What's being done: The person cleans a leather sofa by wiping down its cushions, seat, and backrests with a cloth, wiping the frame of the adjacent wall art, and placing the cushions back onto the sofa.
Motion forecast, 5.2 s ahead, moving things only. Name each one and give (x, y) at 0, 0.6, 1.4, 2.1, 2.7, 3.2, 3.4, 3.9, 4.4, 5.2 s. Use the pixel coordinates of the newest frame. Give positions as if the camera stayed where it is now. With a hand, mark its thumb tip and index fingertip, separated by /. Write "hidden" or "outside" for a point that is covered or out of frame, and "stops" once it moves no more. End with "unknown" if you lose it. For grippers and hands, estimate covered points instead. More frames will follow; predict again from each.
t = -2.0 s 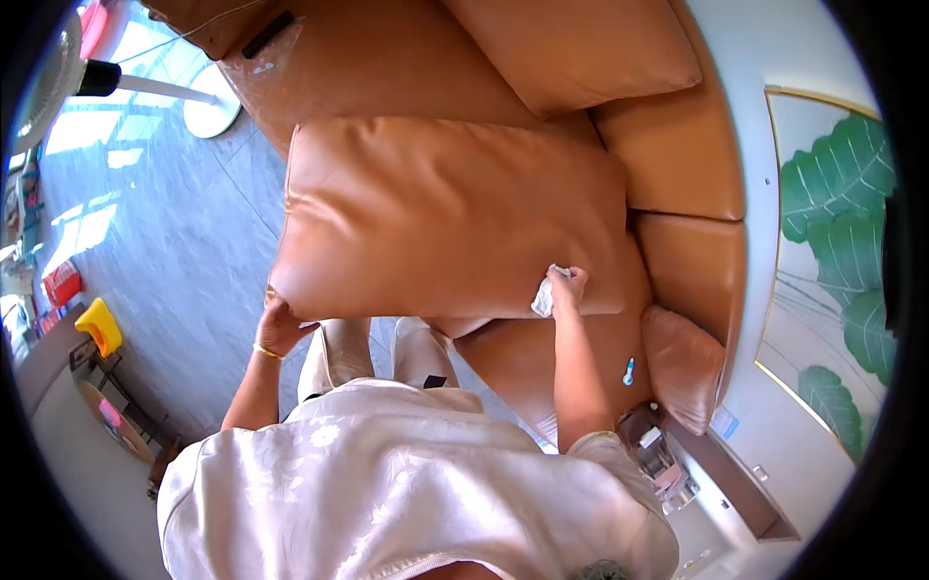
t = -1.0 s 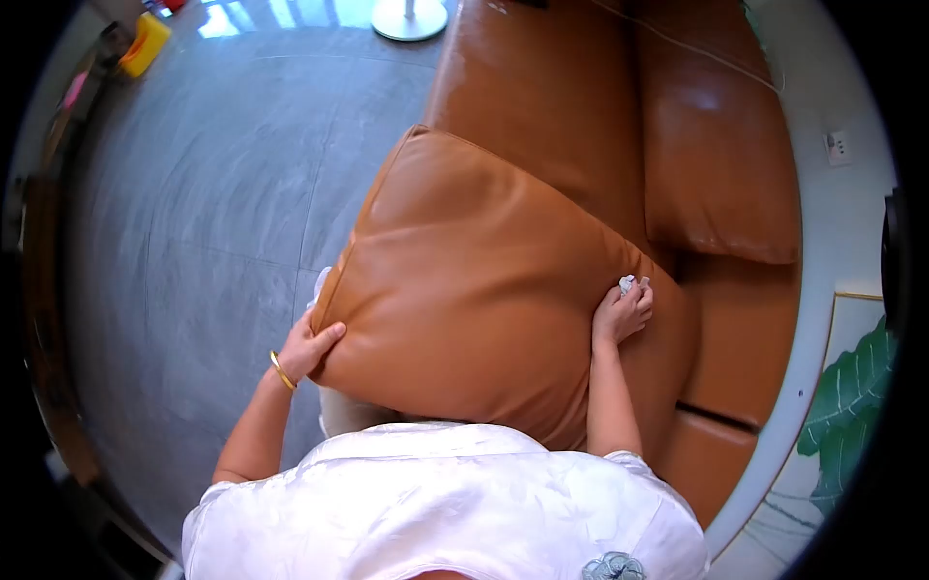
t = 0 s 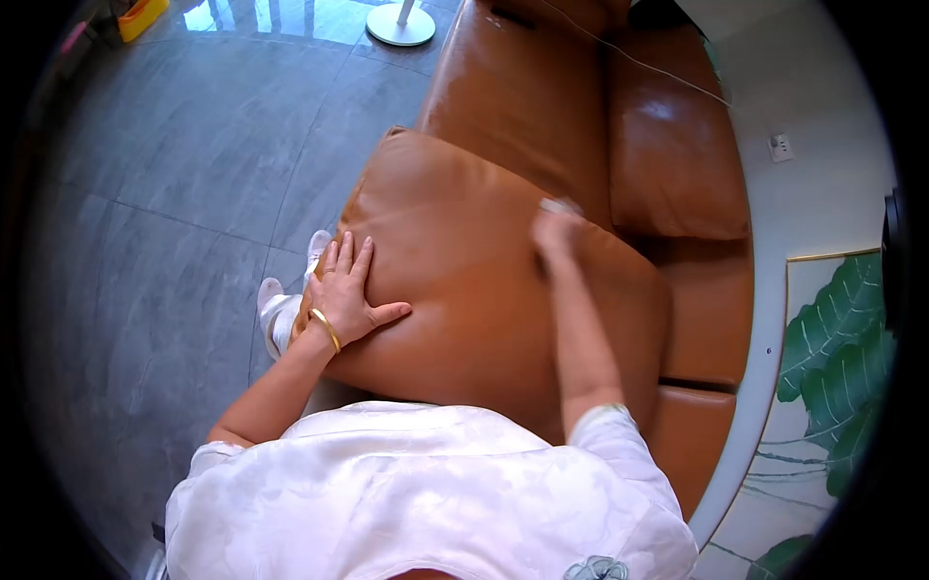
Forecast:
large brown leather cushion: (486, 283) (449, 269) (474, 290) (594, 358) (582, 336) (621, 400) stops
white cleaning cloth: (559, 209) (545, 188) (374, 166) (577, 240) (628, 260) (673, 332) (680, 352) (662, 306) (574, 390) (600, 400)
left hand: (404, 312)/(365, 242) (400, 316)/(356, 249) (401, 312)/(362, 251) (541, 327)/(535, 251) (543, 316)/(522, 248) (671, 319)/(666, 291) (697, 343)/(689, 319) (689, 285)/(683, 267) (540, 390)/(528, 346) (597, 386)/(582, 379)
right hand: (544, 208)/(543, 220) (535, 186)/(543, 197) (378, 188)/(383, 181) (574, 266)/(567, 247) (618, 267)/(615, 263) (709, 316)/(711, 297) (717, 321)/(717, 306) (701, 312)/(699, 306) (619, 382)/(620, 364) (631, 376)/(605, 372)

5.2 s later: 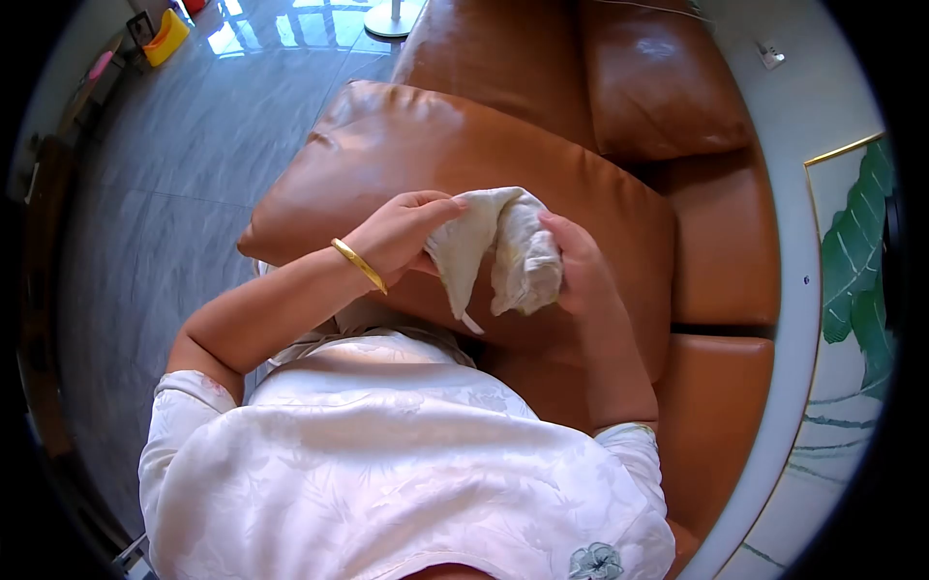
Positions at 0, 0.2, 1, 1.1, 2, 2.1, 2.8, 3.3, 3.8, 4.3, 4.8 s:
large brown leather cushion: (467, 177) (467, 177) (448, 212) (443, 214) (438, 231) (437, 210) (355, 168) (355, 197) (407, 204) (457, 209) (518, 209)
white cleaning cloth: (501, 244) (474, 229) (646, 274) (545, 205) (316, 227) (309, 200) (265, 210) (267, 186) (324, 143) (607, 166) (651, 192)
left hand: (464, 197)/(472, 214) (475, 196)/(495, 213) (263, 199)/(254, 195) (267, 201)/(271, 202) (259, 198)/(271, 201) (256, 200)/(272, 205) (246, 223)/(268, 210) (247, 226)/(267, 211) (252, 230)/(269, 222) (238, 204)/(218, 188) (461, 208)/(450, 157)
right hand: (542, 214)/(513, 217) (453, 250)/(468, 204) (638, 275)/(645, 274) (531, 220)/(530, 217) (311, 271)/(290, 240) (302, 237)/(287, 214) (280, 227)/(266, 214) (280, 181)/(276, 178) (325, 147)/(325, 142) (583, 169)/(590, 166) (639, 196)/(646, 189)

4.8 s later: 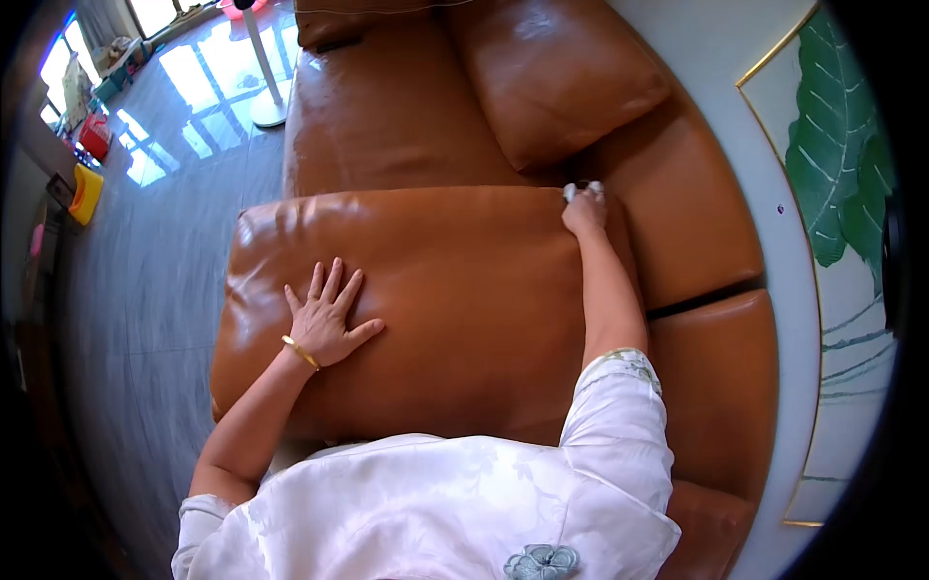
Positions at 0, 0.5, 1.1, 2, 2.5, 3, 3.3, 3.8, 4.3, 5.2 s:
large brown leather cushion: (433, 312) (451, 300) (461, 314) hidden hidden (469, 311) (475, 323) (476, 328) (477, 333) (507, 356)
white cleaning cloth: (582, 191) (591, 190) (610, 258) (514, 297) (621, 221) (605, 206) (563, 289) (580, 273) (611, 402) (594, 393)
right hand: (571, 203)/(576, 189) (583, 195)/(594, 185) (603, 254)/(608, 265) (522, 317)/(520, 296) (609, 212)/(614, 213) (603, 208)/(600, 204) (564, 306)/(562, 293) (578, 289)/(575, 282) (604, 404)/(607, 400) (592, 403)/(601, 386)

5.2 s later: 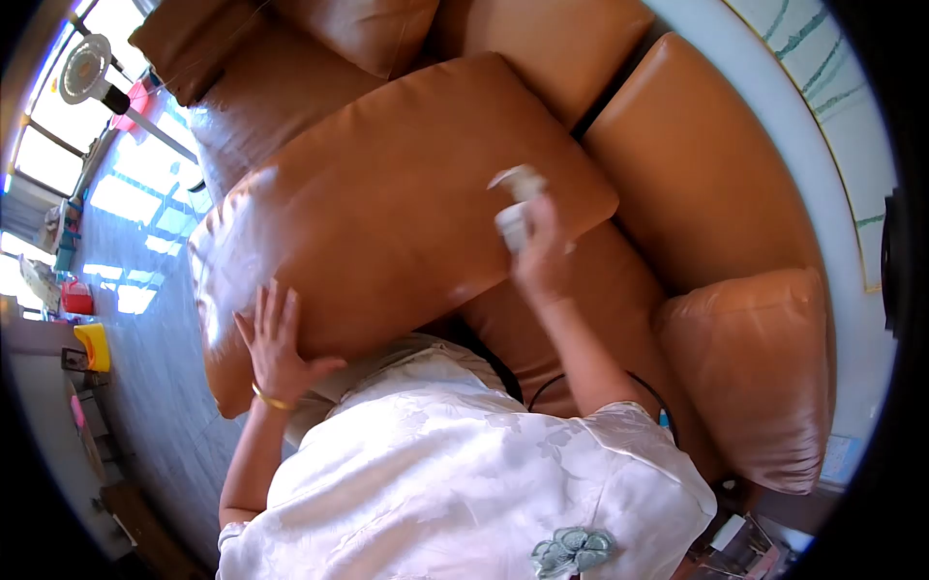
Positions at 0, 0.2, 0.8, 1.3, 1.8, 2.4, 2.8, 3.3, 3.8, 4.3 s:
large brown leather cushion: (399, 217) (397, 218) (288, 117) (274, 107) (285, 106) (238, 152) (195, 175) (219, 170) (194, 196) (190, 254)
white cleaning cloth: (515, 210) (613, 198) outside (323, 22) (303, 79) (235, 103) (368, 10) (110, 244) (108, 225) (119, 237)
left hand: (332, 352)/(299, 295) (316, 365)/(314, 330) (183, 186)/(147, 152) (187, 162)/(156, 133) (188, 163)/(159, 133) (193, 180)/(160, 153) (120, 244)/(90, 263) (110, 262)/(117, 257) (108, 276)/(114, 264) (106, 263)/(126, 264)
right hand: (519, 222)/(521, 200) (600, 202)/(615, 194) outside (329, 34)/(327, 19) (316, 86)/(318, 53) (235, 126)/(220, 101) (354, 20)/outside (117, 251)/(103, 243) (95, 260)/(95, 243) (123, 244)/(115, 235)

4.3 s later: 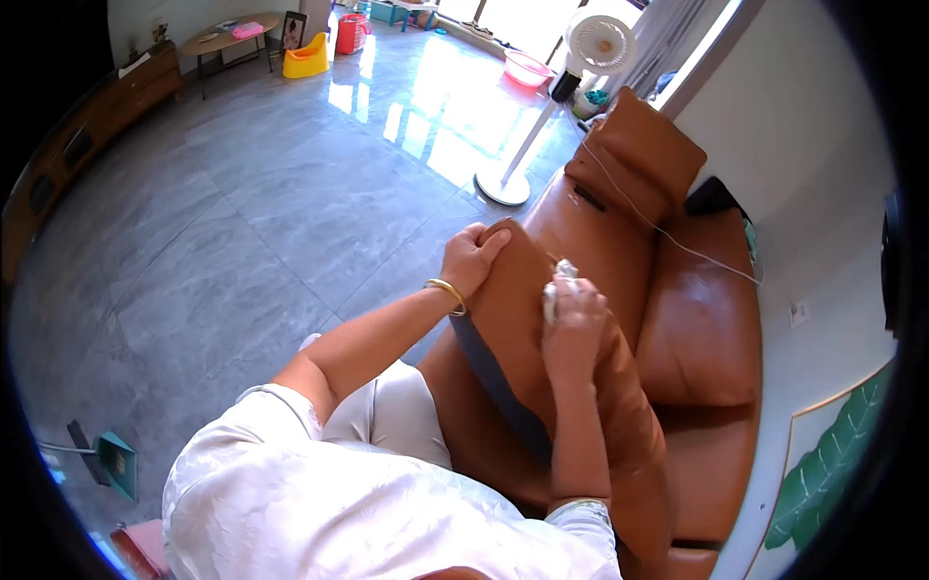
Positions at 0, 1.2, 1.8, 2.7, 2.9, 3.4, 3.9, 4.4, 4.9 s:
large brown leather cushion: (540, 370) (563, 344) (556, 334) (586, 333) (589, 341) (533, 387) (600, 389) (590, 377) (585, 396)
white cleaning cloth: (559, 287) (630, 387) (617, 348) (543, 196) (520, 158) (559, 281) (616, 357) (725, 475) (750, 471)
left hand: (506, 230)/(496, 245) (454, 185)/(480, 205) (458, 227)/(469, 228) (441, 216)/(461, 228) (432, 220)/(444, 218) (459, 227)/(460, 211) (451, 197)/(454, 184) (433, 204)/(433, 188) (430, 218)/(425, 198)
right hand: (553, 295)/(558, 278) (612, 379)/(615, 371) (586, 352)/(596, 333) (448, 239)/(446, 223) (505, 178)/(501, 162) (544, 299)/(553, 290) (583, 377)/(583, 368) (721, 466)/(727, 461) (745, 465)/(748, 459)

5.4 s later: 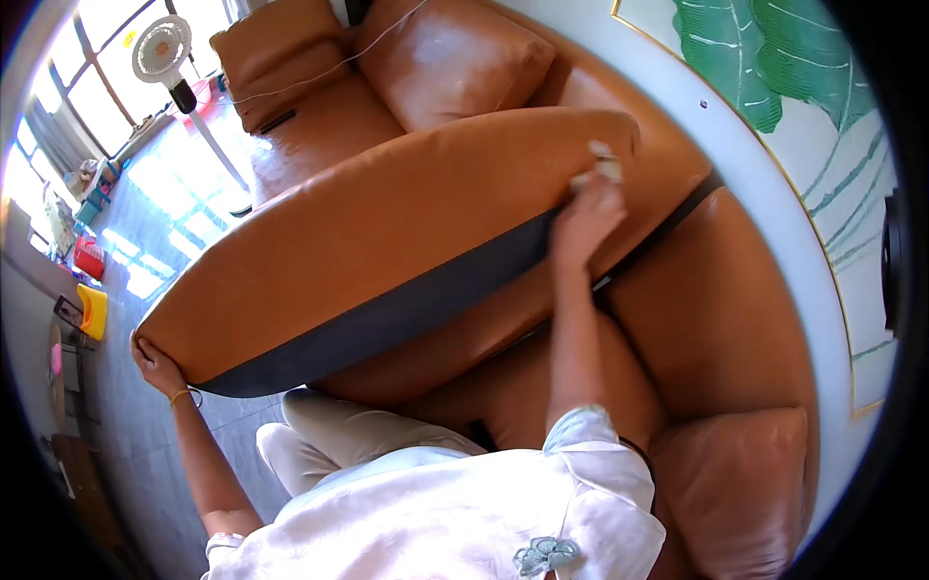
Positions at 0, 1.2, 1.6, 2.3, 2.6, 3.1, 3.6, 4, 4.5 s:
large brown leather cushion: (392, 244) (279, 290) (198, 308) (147, 268) (215, 262) (342, 304) (409, 376) (423, 335) (412, 274)
white cleaning cloth: (599, 170) (257, 296) (257, 203) (158, 225) (273, 209) (237, 315) (443, 192) (599, 256) (608, 406)
left hand: (139, 339)/(131, 331) (152, 355)/(149, 341) (124, 306)/(125, 294) (156, 229)/(166, 223) (175, 285)/(177, 276) (196, 403)/(221, 379) (244, 339)/(234, 352) (242, 326)/(251, 342) (346, 156)/(339, 130)
right hand: (585, 192)/(591, 171) (272, 320)/(242, 305) (269, 226)/(255, 205) (160, 233)/(156, 220) (276, 214)/(274, 197) (239, 319)/(241, 311) (438, 183)/(445, 194) (597, 257)/(603, 263) (614, 398)/(617, 395)

